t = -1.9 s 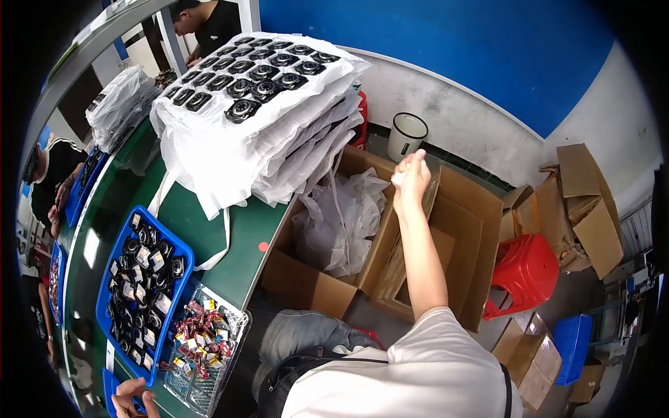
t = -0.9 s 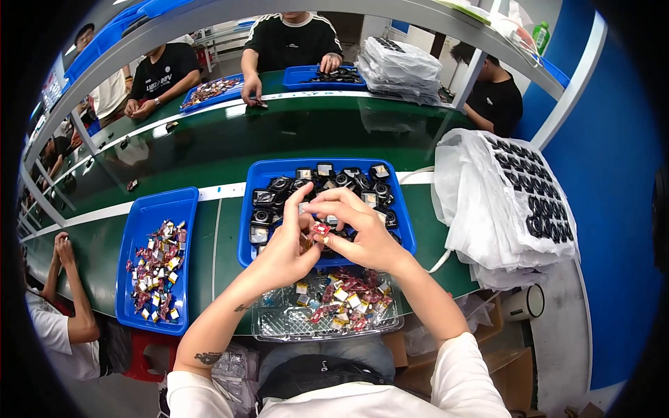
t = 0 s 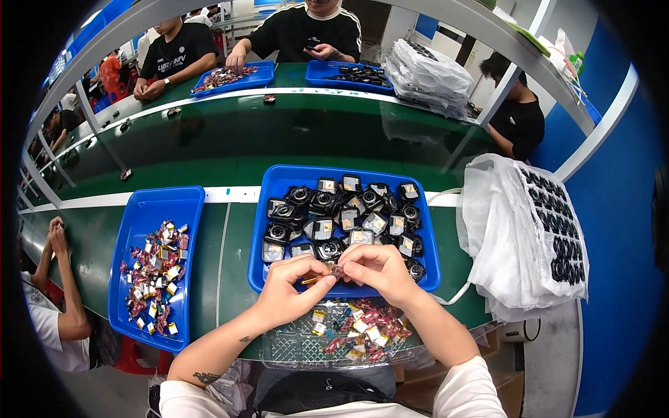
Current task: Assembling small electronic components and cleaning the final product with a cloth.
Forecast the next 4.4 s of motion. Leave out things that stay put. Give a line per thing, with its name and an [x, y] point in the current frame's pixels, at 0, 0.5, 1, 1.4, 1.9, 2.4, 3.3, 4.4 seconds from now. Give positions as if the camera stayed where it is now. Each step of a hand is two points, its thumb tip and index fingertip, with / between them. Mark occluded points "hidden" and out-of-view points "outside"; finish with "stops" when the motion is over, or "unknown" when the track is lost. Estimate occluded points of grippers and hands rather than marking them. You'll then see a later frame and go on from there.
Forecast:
red circuit board with battery: [334, 271] [331, 276] [323, 264] [325, 271] [310, 268] [312, 273] [294, 251] [320, 280]
black plastic housing: hidden hidden hidden hidden hidden hidden [323, 275] [355, 246]
left hand: [332, 280]/[327, 276] [332, 284]/[319, 285] [320, 269]/[307, 258] [329, 277]/[325, 266] [325, 273]/[325, 269] [328, 280]/[330, 275] [311, 254]/[314, 255] [337, 284]/[336, 277]
right hand: [346, 267]/[340, 267] [346, 264]/[341, 261] [331, 284]/[334, 272] [345, 263]/[344, 256] [342, 271]/[342, 262] [343, 271]/[340, 272] [337, 302]/[332, 298] [354, 249]/[361, 241]

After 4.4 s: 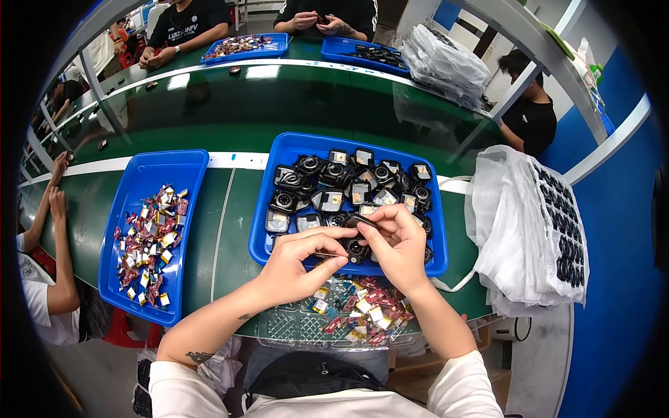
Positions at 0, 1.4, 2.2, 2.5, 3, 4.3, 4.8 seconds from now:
red circuit board with battery: [326, 254] [311, 246] [339, 245] [340, 244] [336, 233] [225, 136] [225, 136]
black plastic housing: [365, 222] [336, 232] [358, 235] [353, 237] [338, 228] [222, 139] [222, 139]
red circuit board with battery: hidden hidden hidden hidden hidden [315, 272] [342, 238]
left hand: [343, 259]/[343, 252] [330, 242]/[328, 239] [338, 254]/[334, 254] [337, 253]/[338, 256] [338, 243]/[331, 230] [318, 209]/[320, 206] [326, 242]/[334, 235]
right hand: [363, 224]/[371, 216] [342, 246]/[338, 230] [356, 238]/[359, 226] [353, 245]/[359, 233] [354, 245]/[358, 233] [331, 282]/[332, 276] [355, 237]/[363, 223]

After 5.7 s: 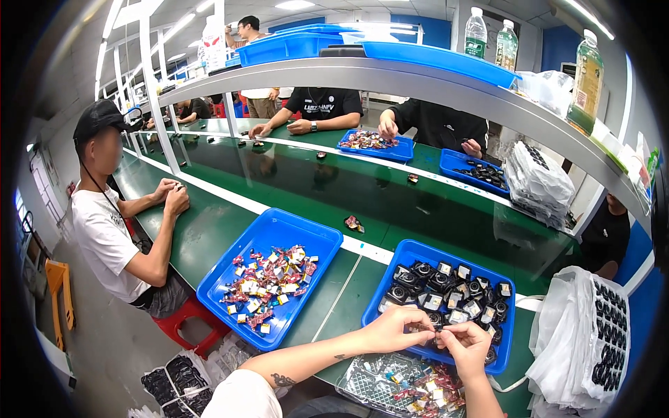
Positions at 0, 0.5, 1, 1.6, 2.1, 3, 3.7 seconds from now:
red circuit board with battery: [435, 334] [426, 332] [425, 332] [428, 339] [408, 313] [418, 324] [410, 329]
black plastic housing: hidden hidden hidden hidden [420, 336] [444, 330] [432, 329]
left hand: [429, 335]/[431, 330] [432, 338]/[432, 336] [432, 332]/[432, 332] [431, 335]/[433, 334] [413, 305]/[415, 306] [428, 332]/[430, 330] [425, 333]/[424, 332]
right hand: [444, 333]/[445, 330] [442, 334]/[438, 337] [439, 339]/[442, 340] [434, 351]/[440, 351] [423, 355]/[421, 347] [450, 326]/[455, 316] [431, 339]/[432, 321]

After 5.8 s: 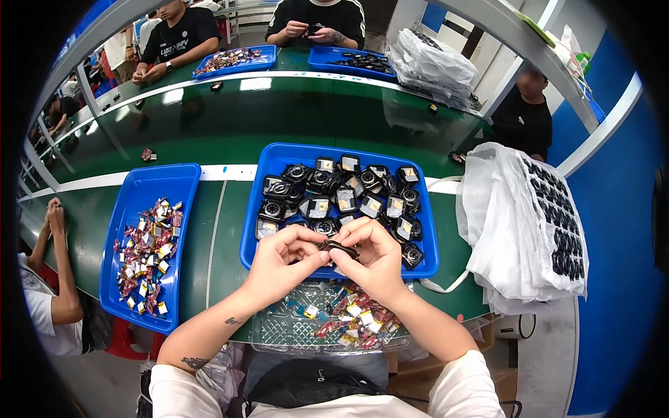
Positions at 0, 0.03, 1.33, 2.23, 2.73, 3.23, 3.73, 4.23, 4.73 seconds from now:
red circuit board with battery: [322, 249] [323, 248] hidden [260, 153] stops
black plastic housing: [341, 249] [343, 248] hidden [256, 156] stops
red circuit board with battery: hidden hidden hidden [347, 252] [333, 256] [328, 249] [316, 247] [307, 249] [302, 244]
left hand: [325, 256]/[323, 238] [325, 256]/[323, 240] [285, 151]/[282, 143] [337, 306]/[335, 300] [322, 259]/[328, 249] [316, 253]/[313, 249] [320, 255]/[305, 249] [323, 254]/[320, 250] [319, 247]/[321, 245]
right hand: [335, 254]/[347, 244] [336, 252]/[347, 241] [342, 228]/[341, 228] [350, 231]/[345, 235] [342, 238]/[340, 239] [340, 242]/[346, 231] [338, 242]/[331, 231] [336, 242]/[331, 230] [335, 249]/[333, 227]

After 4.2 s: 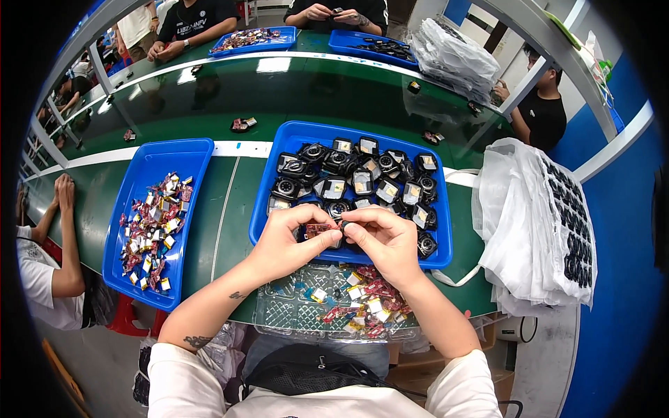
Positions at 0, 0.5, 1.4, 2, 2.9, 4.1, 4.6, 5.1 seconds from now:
red circuit board with battery: [319, 230] [315, 225] [312, 226] [320, 236] [301, 214] [308, 227] stops
black plastic housing: hidden hidden hidden hidden [358, 231] [340, 223] stops
left hand: [336, 236]/[332, 232] [332, 229]/[334, 227] [329, 231]/[328, 228] [338, 243]/[339, 239] [321, 214]/[325, 210] [329, 226]/[329, 226] stops
right hand: [350, 225]/[345, 212] [348, 232]/[348, 209] [353, 225]/[348, 227] [352, 222]/[354, 228] [340, 241]/[355, 230] [341, 233]/[341, 215] stops

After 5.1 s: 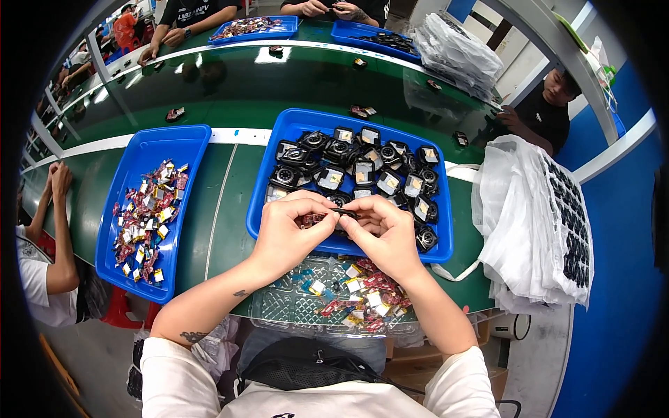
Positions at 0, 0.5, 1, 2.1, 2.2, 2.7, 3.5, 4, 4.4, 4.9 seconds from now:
red circuit board with battery: [311, 219] [330, 218] [337, 215] [344, 215] [346, 216] [340, 216] [350, 217] [340, 210] [346, 215] [337, 216]
black plastic housing: [344, 212] [349, 217] [354, 208] [359, 212] [361, 214] [353, 214] [344, 209] [349, 206] [356, 213] [343, 211]
left hand: [332, 217]/[332, 214] [337, 219]/[338, 211] [334, 220]/[335, 212] [336, 221]/[337, 215] [337, 223]/[337, 216] [336, 222]/[336, 208] [346, 231]/[339, 220] [334, 222]/[329, 220] stops
right hand: [344, 220]/[347, 208] [356, 214]/[359, 208] [357, 209]/[355, 194] [356, 219]/[354, 204] [356, 220]/[354, 205] [352, 220]/[352, 206] [360, 217]/[359, 205] [349, 214]/[346, 195] [349, 219]/[348, 201] [345, 221]/[346, 205]

